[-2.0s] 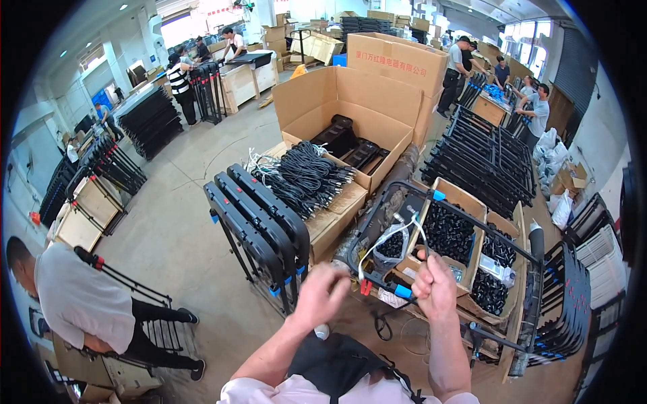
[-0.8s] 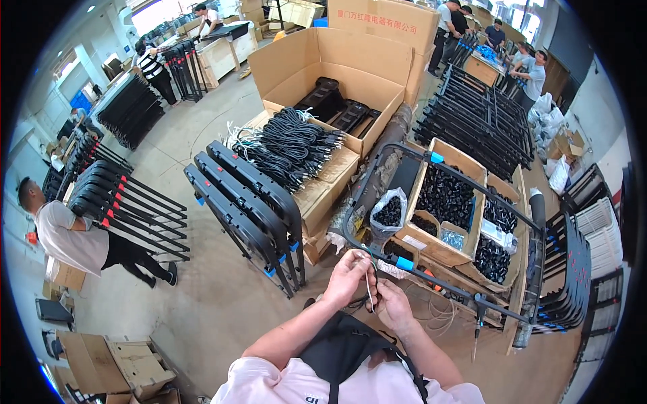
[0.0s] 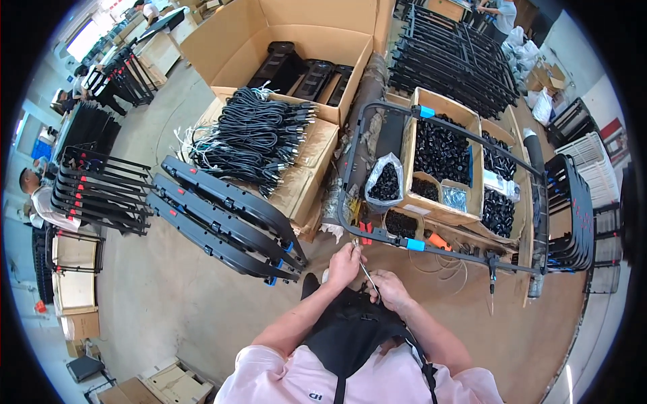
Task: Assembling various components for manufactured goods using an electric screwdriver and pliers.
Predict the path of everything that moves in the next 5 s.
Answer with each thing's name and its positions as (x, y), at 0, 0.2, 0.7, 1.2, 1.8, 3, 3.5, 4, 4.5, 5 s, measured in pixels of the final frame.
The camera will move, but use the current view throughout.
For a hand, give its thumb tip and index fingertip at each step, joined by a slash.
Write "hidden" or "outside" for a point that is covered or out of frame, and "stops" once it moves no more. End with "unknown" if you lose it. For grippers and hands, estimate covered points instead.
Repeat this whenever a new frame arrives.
black power cable with white wire ends: (372, 286) (374, 285) (370, 284) (372, 281) (363, 269) (361, 243) (358, 242) (361, 225) stops
left hand: (358, 248)/(360, 251) (364, 247)/(366, 250) (362, 245)/(365, 251) (361, 243)/(365, 246) (344, 261)/(349, 260) (343, 267)/(348, 266) (351, 256)/(353, 265) (357, 245)/(361, 248) (361, 245)/(366, 249) (362, 244)/(367, 247)
right hand: (370, 277)/(365, 280) (372, 276)/(368, 279) (368, 274)/(365, 278) (372, 273)/(367, 276) (367, 258)/(361, 259) (393, 195)/(387, 203) (373, 171)/(368, 180) (361, 188)/(363, 198) (351, 192)/(355, 197) (395, 187)/(391, 184)

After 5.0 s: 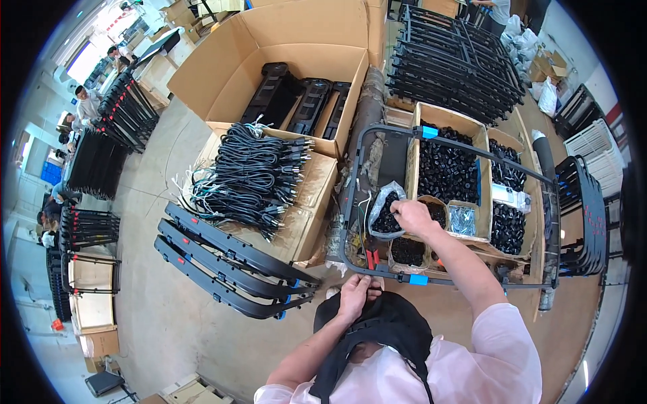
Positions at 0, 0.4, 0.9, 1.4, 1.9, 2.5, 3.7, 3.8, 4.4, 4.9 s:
black power cable with white wire ends: (365, 259) (365, 257) (369, 257) (371, 263) (373, 270) (369, 272) (361, 282) (360, 283) (357, 285) (362, 279)
small black cable clip: hidden hidden (388, 208) (396, 269) (372, 279) (367, 280) (364, 281) (363, 282) (358, 283) (356, 286)
left hand: (367, 276)/(372, 278) (368, 276)/(373, 279) (369, 275)/(373, 279) (367, 276)/(370, 280) (367, 275)/(366, 277) (365, 283)/(367, 287) (358, 288)/(360, 285) stops
right hand: (399, 216)/(395, 212) (388, 218)/(390, 211) (391, 215)/(391, 212) (404, 273)/(401, 269) (377, 280)/(373, 280) (371, 285)/(367, 281) (367, 286)/(368, 280) (365, 287)/(364, 280) (361, 287)/(362, 284) (361, 301)/(362, 296)

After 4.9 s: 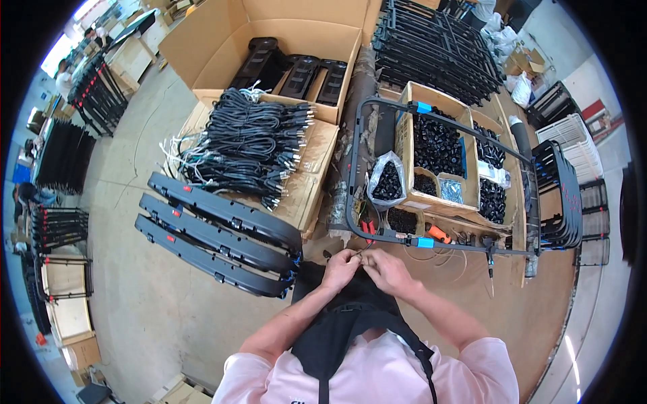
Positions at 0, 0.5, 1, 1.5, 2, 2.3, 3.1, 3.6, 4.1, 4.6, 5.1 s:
black power cable with white wire ends: (366, 247) (362, 250) (364, 252) (361, 246) (359, 244) (360, 242) (366, 238) (365, 245) (367, 242) (372, 224) (372, 224)
red-handled pliers: (368, 226) (374, 235) (381, 281) (375, 277) (386, 282) (388, 282) (381, 267) (373, 269) (385, 271) (367, 230) (367, 230)
left hand: (357, 258)/(359, 260) (358, 261)/(361, 263) (365, 260)/(369, 263) (362, 259)/(365, 260) (366, 249)/(366, 256) (365, 244)/(362, 252) (382, 212)/(371, 212) (381, 209)/(370, 211) (376, 210)/(366, 212) (374, 200)/(369, 193) (325, 90)/(320, 91)
right hand: (370, 269)/(370, 264) (361, 225)/(371, 221) (382, 297)/(386, 281) (376, 294)/(385, 268) (382, 298)/(392, 263) (383, 294)/(389, 262) (364, 282)/(376, 253) (362, 282)/(374, 252) (380, 280)/(380, 277) (358, 236)/(360, 233) (392, 263)/(387, 262)

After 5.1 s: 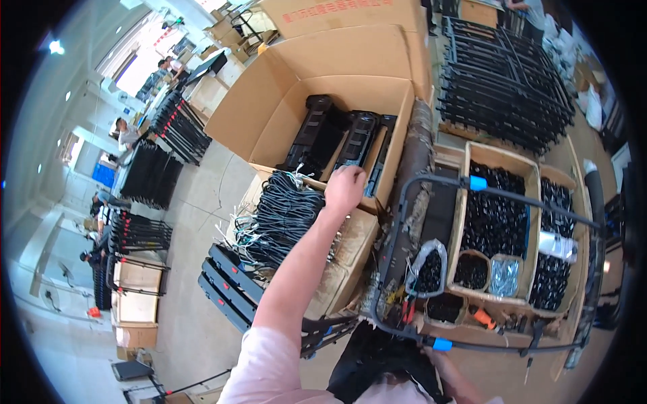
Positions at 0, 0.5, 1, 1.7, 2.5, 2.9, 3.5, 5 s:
black vented plastic cover: (378, 167) (395, 154) (373, 154) (426, 219) (409, 245) stops
orange electric screwdriver: (483, 318) (483, 318) (483, 318) (483, 318) (483, 318) (483, 318) (483, 318) (491, 369)
left hand: (363, 176)/(361, 175) (384, 177)/(384, 178) (364, 144)/(354, 144) (399, 247)/(409, 237) (380, 291)/(375, 275) (386, 284)/(382, 271) (433, 314)/(446, 312) (470, 308)/(459, 316)
right hand: (423, 345)/(421, 342) (456, 375)/(457, 374) (483, 359)/(493, 349) (423, 287)/(422, 274) (408, 294)/(417, 283) (439, 300)/(447, 286) (473, 373)/(468, 371) (479, 363)/(482, 354)

